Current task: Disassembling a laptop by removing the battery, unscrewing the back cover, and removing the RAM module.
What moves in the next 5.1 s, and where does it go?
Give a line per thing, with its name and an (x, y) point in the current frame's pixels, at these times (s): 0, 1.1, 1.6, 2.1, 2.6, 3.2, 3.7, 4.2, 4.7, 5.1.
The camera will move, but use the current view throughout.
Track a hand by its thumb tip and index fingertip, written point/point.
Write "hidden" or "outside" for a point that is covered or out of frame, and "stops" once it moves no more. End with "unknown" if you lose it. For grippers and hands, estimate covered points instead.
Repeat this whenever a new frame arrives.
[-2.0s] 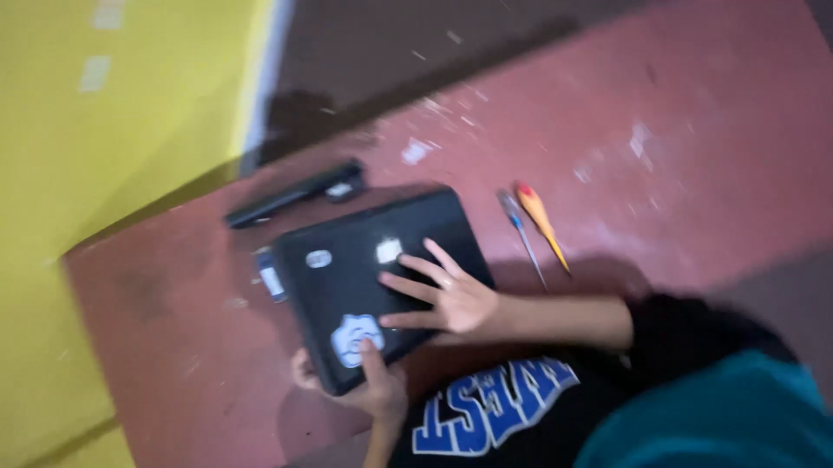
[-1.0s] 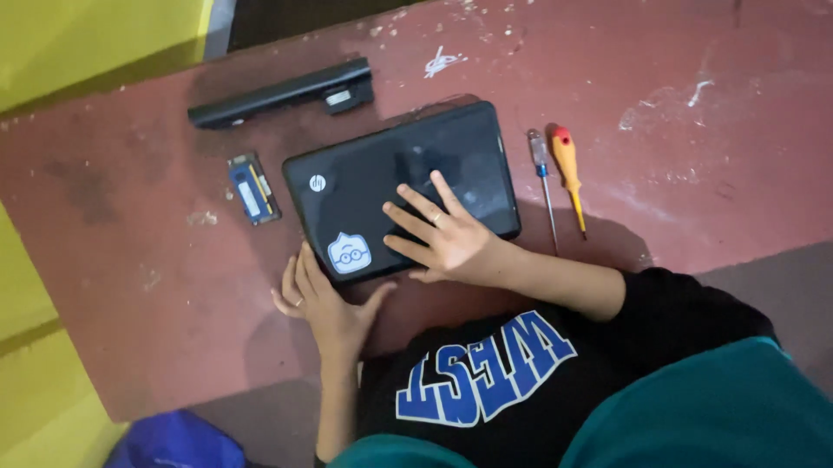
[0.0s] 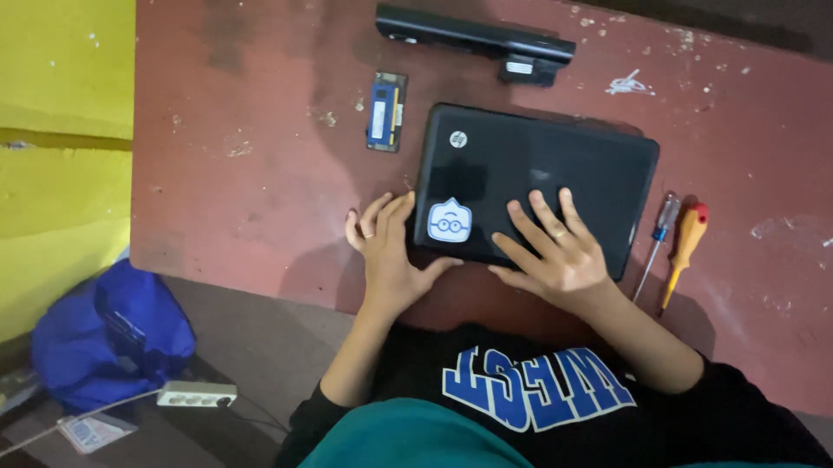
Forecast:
black HP laptop: (536, 192) (540, 159) (541, 159) (539, 180) (542, 175) (553, 188) (562, 194) (569, 196) (570, 196) (555, 185)
left hand: (459, 263)/(415, 198) (450, 234)/(428, 194) (444, 245)/(422, 199) (458, 243)/(413, 190) (472, 225)/(421, 174) (483, 227)/(429, 177) (482, 224)/(427, 177) (481, 254)/(427, 181) (467, 229)/(429, 186) (464, 239)/(442, 218)
right hand: (492, 266)/(494, 238) (562, 238)/(559, 187) (550, 247)/(547, 199) (490, 253)/(496, 233) (537, 254)/(534, 202) (556, 250)/(545, 201) (564, 252)/(550, 201) (572, 233)/(556, 184) (581, 206)/(566, 163) (565, 227)/(547, 178)

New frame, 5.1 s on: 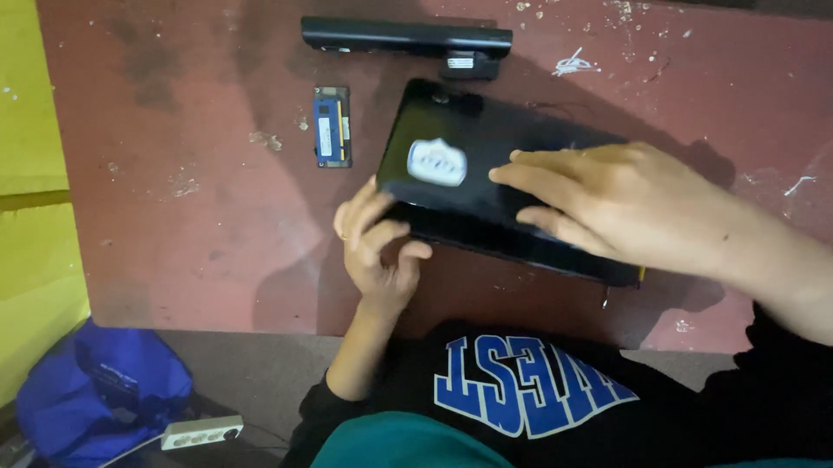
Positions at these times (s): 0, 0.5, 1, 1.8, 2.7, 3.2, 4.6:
black HP laptop: (510, 179) (511, 162) (523, 194) (522, 262) (473, 225) (516, 177) (516, 190)
left hand: (429, 247)/(404, 228) (415, 228)/(386, 229) (447, 275)/(441, 274) (346, 257)/(391, 247) (453, 255)/(409, 173) (602, 303)/(462, 196) (413, 239)/(381, 187)
right hand: (526, 221)/(500, 175) (490, 242)/(477, 215) (560, 270)/(540, 226) (652, 393)/(601, 339) (592, 271)/(563, 230) (582, 284)/(597, 246) (684, 235)/(682, 182)

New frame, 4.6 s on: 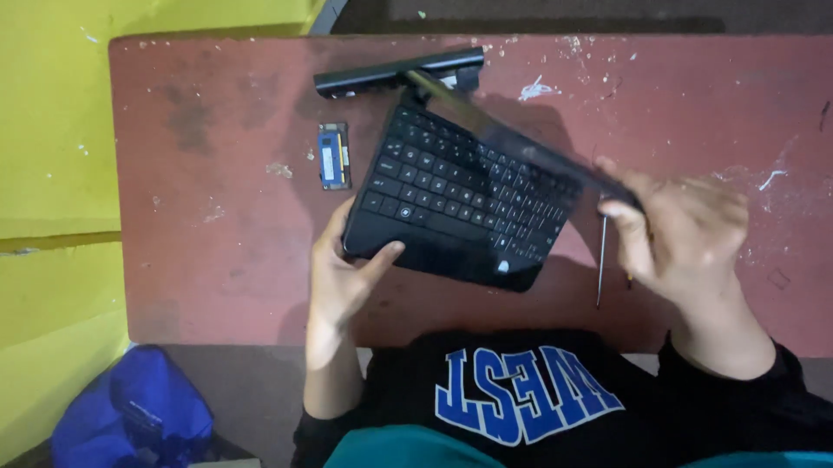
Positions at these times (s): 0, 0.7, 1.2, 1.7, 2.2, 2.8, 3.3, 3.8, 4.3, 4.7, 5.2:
black HP laptop: (475, 189) (512, 171) (499, 185) (505, 181) (514, 178) (521, 176) (519, 175) (519, 174) (521, 175) (519, 175) (513, 177)
yellow screwdriver with red cap: (630, 278) hidden hidden (632, 218) (793, 287) (659, 243) (657, 244) (657, 240) (648, 240) (641, 240) (663, 208)
left hand: (398, 241)/(369, 199) (396, 180)/(383, 158) (420, 183)/(410, 157) (399, 206)/(398, 166) (419, 181)/(408, 154) stops
right hand: (609, 207)/(606, 167) (549, 268)/(560, 229) (564, 216)/(655, 160) (627, 214)/(649, 181) (794, 296)/(781, 257) (637, 244)/(717, 275) (632, 243)/(712, 273) (630, 240)/(711, 263) (611, 237)/(688, 267) (662, 269)/(638, 222) (662, 260)/(676, 218)

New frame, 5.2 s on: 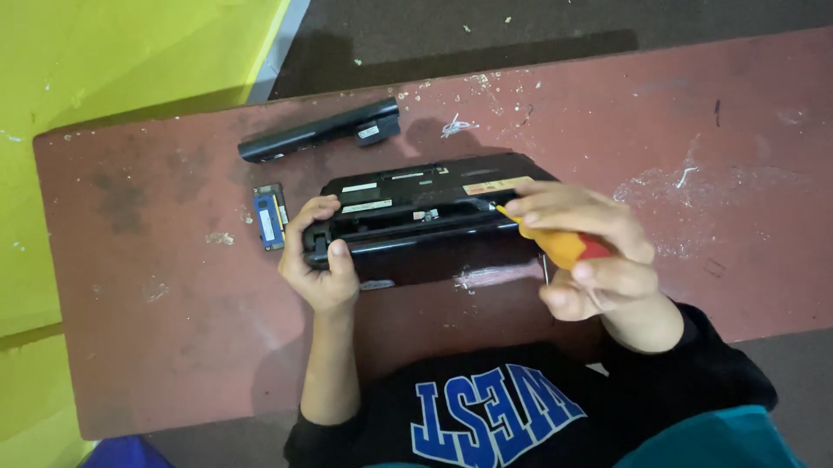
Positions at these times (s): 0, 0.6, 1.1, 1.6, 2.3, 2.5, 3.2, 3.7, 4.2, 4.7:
yellow screwdriver with red cap: (553, 239) (544, 212) (557, 186) (554, 176) (561, 202) (558, 203) (565, 189) (570, 197) (575, 199) (592, 198)
left hand: (335, 242)/(326, 215) (336, 236)/(328, 213) (396, 203)/(408, 179) (531, 178)/(557, 166) (560, 213)/(566, 175) (527, 196)/(559, 171) (531, 190)/(548, 174) (553, 215)/(553, 182) (487, 197)/(504, 186) (484, 193)/(504, 186)
right hand: (553, 292)/(556, 252) (569, 245)/(552, 240) (583, 215)/(563, 205) (562, 237)/(553, 196) (563, 246)/(576, 218) (581, 228)/(574, 215) (589, 199)/(580, 178) (584, 223)/(584, 181) (627, 207)/(593, 221) (606, 217)/(605, 211)

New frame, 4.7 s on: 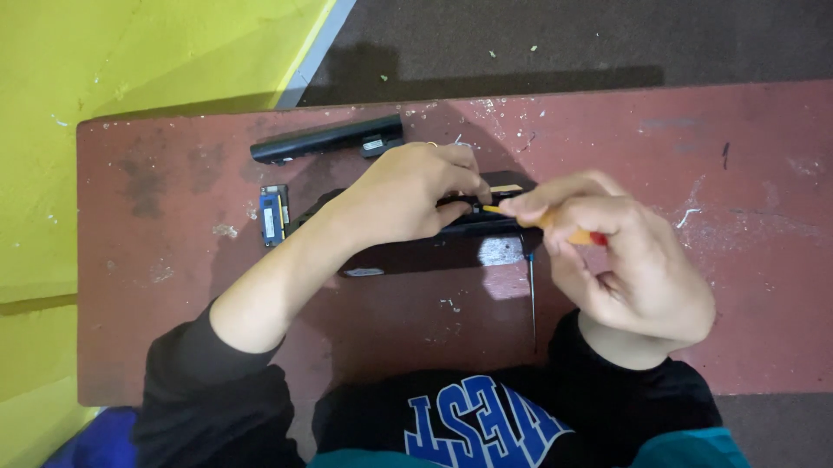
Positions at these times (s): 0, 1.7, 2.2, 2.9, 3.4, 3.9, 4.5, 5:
black HP laptop: (423, 227) (423, 227) (423, 227) (423, 227) (430, 210) (428, 209) stops
yellow screwdriver with red cap: (547, 221) hidden hidden (498, 286) (432, 264) (426, 240) (400, 225) (412, 229)
left hand: (465, 209)/(485, 204) (254, 228)/(255, 229) (245, 226)/(251, 220) (335, 294)/(262, 198) (356, 267)/(319, 213) (352, 261)/(318, 208) (363, 216)/(387, 181) (405, 229)/(410, 212)

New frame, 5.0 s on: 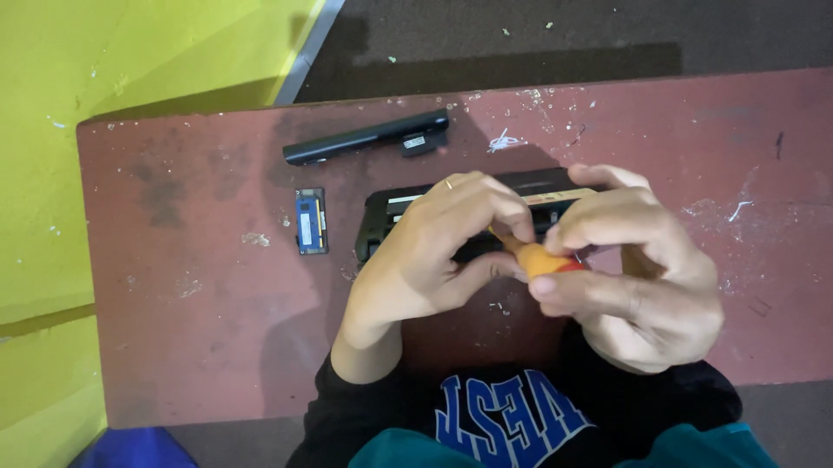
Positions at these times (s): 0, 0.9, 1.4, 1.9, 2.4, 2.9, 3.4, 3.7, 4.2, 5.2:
black HP laptop: (492, 218) (492, 218) (492, 218) (492, 218) (492, 218) (492, 218) (492, 218) (492, 218) (492, 218) (497, 236)
yellow screwdriver with red cap: (536, 260) (544, 251) (538, 250) (539, 249) (553, 239) (548, 240) (547, 242) (549, 244) (564, 229) (638, 212)
left hand: (529, 260)/(525, 238) (537, 254)/(544, 234) (551, 243)/(524, 218) (530, 251)/(528, 233) (544, 255)/(557, 209) (541, 241)/(542, 214) (531, 240)/(535, 217) (555, 265)/(552, 219) (522, 244)/(521, 206) (486, 215)/(490, 218)
right hand: (540, 293)/(539, 288) (552, 317)/(554, 269) (539, 288)/(555, 264) (571, 281)/(551, 267) (572, 278)/(565, 256) (574, 270)/(563, 227) (573, 273)/(563, 244) (564, 283)/(571, 258) (592, 254)/(586, 252) (671, 208)/(649, 213)

